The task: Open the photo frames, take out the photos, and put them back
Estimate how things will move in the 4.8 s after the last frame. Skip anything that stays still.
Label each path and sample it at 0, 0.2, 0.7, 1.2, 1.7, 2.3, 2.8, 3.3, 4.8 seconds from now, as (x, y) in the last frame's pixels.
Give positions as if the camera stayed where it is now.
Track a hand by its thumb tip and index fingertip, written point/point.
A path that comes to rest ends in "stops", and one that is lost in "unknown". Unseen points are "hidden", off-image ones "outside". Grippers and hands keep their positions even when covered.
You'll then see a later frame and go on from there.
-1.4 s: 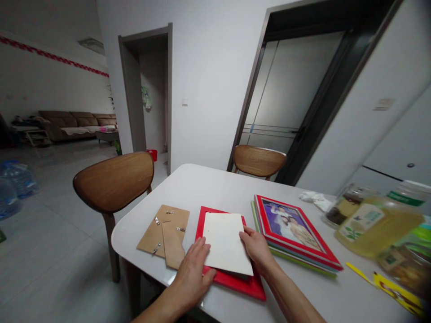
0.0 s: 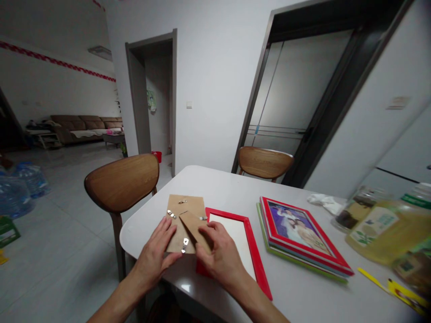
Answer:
red photo frame (couple in red and black): (233, 249) (233, 249) (233, 249) (228, 241) (227, 240) (228, 240) (228, 242) (227, 241) (224, 239)
brown backing board with stand: (187, 224) (219, 238) (230, 242) (228, 239) (227, 239) (228, 239) (228, 241) (228, 241) (224, 242)
left hand: (180, 253)/(178, 229) (213, 267)/(208, 240) (225, 270)/(221, 247) (220, 260)/(219, 249) (225, 278)/(219, 262) (222, 281)/(218, 263) (221, 281)/(217, 266) (222, 280)/(218, 265) (225, 289)/(218, 263)
right hand: (201, 246)/(197, 231) (235, 257)/(231, 243) (244, 265)/(242, 252) (239, 264)/(236, 253) (229, 270)/(221, 262) (224, 262)/(219, 264) (244, 241)/(240, 242) (244, 240)/(240, 244) (223, 212)/(222, 215)

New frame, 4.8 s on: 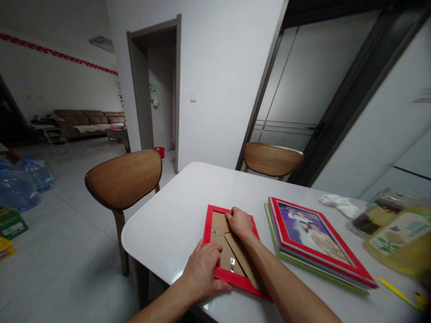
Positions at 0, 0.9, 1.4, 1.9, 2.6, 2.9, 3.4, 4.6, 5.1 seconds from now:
red photo frame (couple in red and black): (234, 247) (416, 239) (365, 240) (308, 219) (253, 192) (253, 192) (253, 192) (257, 271) (245, 261)
brown backing board with stand: (231, 245) hidden hidden hidden hidden hidden hidden (256, 266) (244, 258)
photo of couple in red and black: hidden outside (372, 240) (312, 217) (255, 191) stops
red photo frame (purple wedding picture): (313, 234) (313, 234) (313, 234) (292, 235) (253, 199) stops
light blue photo frame: (317, 265) (317, 265) (317, 265) (284, 239) (244, 213) stops
green photo frame: (315, 272) (315, 272) (315, 272) (285, 245) (251, 221) stops
left hand: (232, 297)/(224, 268) (304, 227)/(269, 200) (295, 245)/(293, 229) (262, 239)/(260, 220) (225, 213)/(217, 199) (275, 206)/(248, 163) (221, 176)/(234, 201) outside/(295, 301) outside/(286, 306)
right hand: (229, 212)/(228, 214) (322, 229)/(307, 224) (350, 237)/(347, 239) (318, 235)/(303, 236) (272, 206)/(280, 195) (270, 198)/(283, 165) (275, 186)/(269, 212) (296, 258)/(269, 244) (270, 258)/(266, 243)

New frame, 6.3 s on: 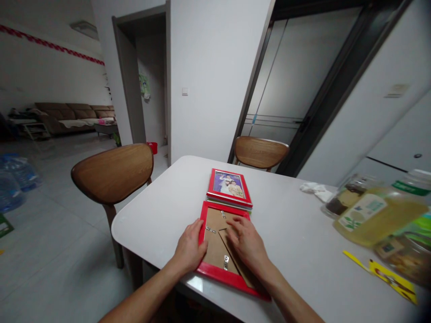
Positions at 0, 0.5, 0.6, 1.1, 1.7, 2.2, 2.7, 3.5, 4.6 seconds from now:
red photo frame (couple in red and black): (228, 242) (228, 242) (228, 242) (229, 243) (227, 240) (234, 251) (238, 247) (244, 250) (244, 253)
brown backing board with stand: (225, 240) (224, 241) (224, 241) (228, 239) (226, 237) (221, 230) (177, 228) stops
photo of couple in red and black: (235, 177) (235, 177) (235, 177) (235, 177) (235, 177) (235, 177) (235, 177) (216, 227) (211, 227)
left hand: (204, 241)/(204, 220) (203, 241)/(203, 220) (203, 240)/(204, 221) (203, 240)/(205, 220) (205, 239)/(203, 222) (205, 224)/(207, 225) (164, 222)/(161, 210) (203, 234)/(203, 216) (199, 247)/(212, 233)
right hand: (229, 228)/(227, 221) (221, 218)/(221, 216) (224, 217)/(223, 215) (230, 251)/(220, 240) (233, 249)/(228, 233) (234, 240)/(232, 223) (265, 243)/(265, 229) (269, 244)/(270, 231) (272, 243)/(270, 234)

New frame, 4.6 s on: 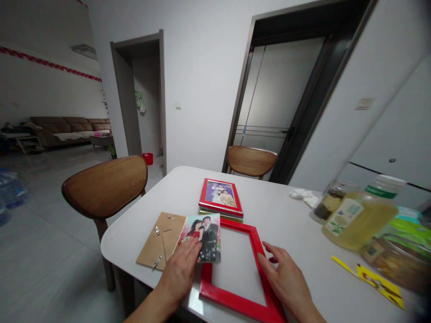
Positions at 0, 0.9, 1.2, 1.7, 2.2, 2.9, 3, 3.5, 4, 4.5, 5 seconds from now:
red photo frame (couple in red and black): (235, 264) (241, 268) (238, 265) (235, 259) (233, 258) (233, 258) (233, 258) (228, 256) (220, 251) stops
brown backing board with stand: (162, 240) (162, 240) (162, 240) (162, 240) (165, 241) (218, 255) (229, 256) (228, 252) (218, 247) (217, 245) (219, 249)
photo of couple in red and black: (201, 238) (243, 260) (238, 257) (234, 256) stops
left hand: (190, 259)/(203, 243) (218, 294)/(222, 262) (219, 295)/(222, 262) (223, 297)/(227, 273) (158, 283)/(158, 253) (214, 289)/(211, 254) (224, 292)/(221, 256) (215, 282)/(219, 263) (219, 300)/(217, 274) (218, 298)/(212, 282) (219, 301)/(211, 283)
right hand: (261, 252)/(260, 242) (256, 248)/(246, 239) (250, 243)/(241, 234) (242, 245)/(249, 240) (186, 266)/(187, 249) (242, 289)/(235, 266) (254, 292)/(247, 271) (249, 292)/(243, 270) (234, 280)/(227, 265) (224, 291)/(216, 269) (236, 255)/(233, 254)

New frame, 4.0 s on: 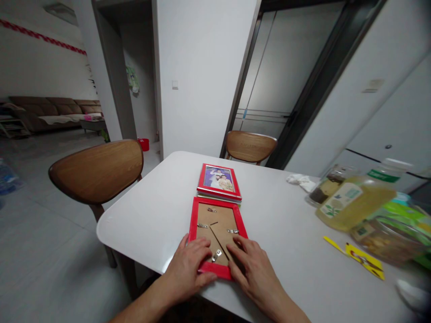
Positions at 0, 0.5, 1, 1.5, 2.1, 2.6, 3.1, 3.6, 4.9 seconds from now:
red photo frame (couple in red and black): (218, 235) (218, 234) (219, 236) (217, 235) (217, 236) (217, 237) (218, 237) (254, 221) (284, 231)
brown backing board with stand: (218, 232) (217, 231) (218, 234) (217, 231) (217, 233) (216, 236) (218, 235) (247, 220) hidden
left hand: (217, 281)/(215, 257) (215, 278)/(209, 264) (216, 281)/(208, 265) (212, 280)/(207, 264) (211, 281)/(210, 261) (210, 284)/(207, 264) (208, 279)/(207, 262) (239, 262)/(231, 247) (211, 200)/(205, 189)
right hand: (231, 261)/(225, 247) (222, 272)/(214, 252) (234, 238)/(231, 237) (203, 229)/(199, 229) (200, 222)/(198, 226) (210, 207)/(212, 211) (232, 203)/(230, 205) (245, 229)/(234, 233) (241, 202)/(243, 192)

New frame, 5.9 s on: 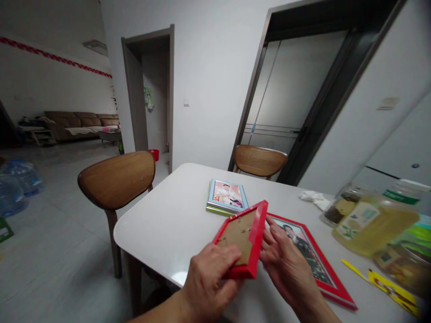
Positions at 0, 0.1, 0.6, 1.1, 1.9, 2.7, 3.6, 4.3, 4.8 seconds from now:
red photo frame (purple wedding picture): (240, 239) (228, 250) (221, 252) (222, 253) (224, 251) (227, 250) (227, 256) (225, 252) (228, 247)
second brown backing board with stand: (238, 237) (227, 248) (222, 249) (222, 251) (222, 248) (224, 246) (224, 243) (172, 233) (170, 236)
cream printed photo insert: hidden hidden hidden hidden hidden hidden hidden (225, 250) (228, 241)
left hand: (236, 275)/(247, 250) (244, 296)/(260, 273) (245, 307)/(259, 296) (199, 251)/(200, 229) (195, 251)/(199, 230) (198, 250)/(201, 230) (207, 241)/(207, 235) (159, 229)/(158, 224) (238, 281)/(234, 243)
right hand: (269, 224)/(264, 211) (262, 235)/(261, 221) (245, 256)/(242, 238) (243, 251)/(238, 244) (205, 231)/(206, 235) (225, 270)/(217, 261) (228, 246)/(223, 233) (250, 256)/(251, 242) (248, 241)/(257, 226)

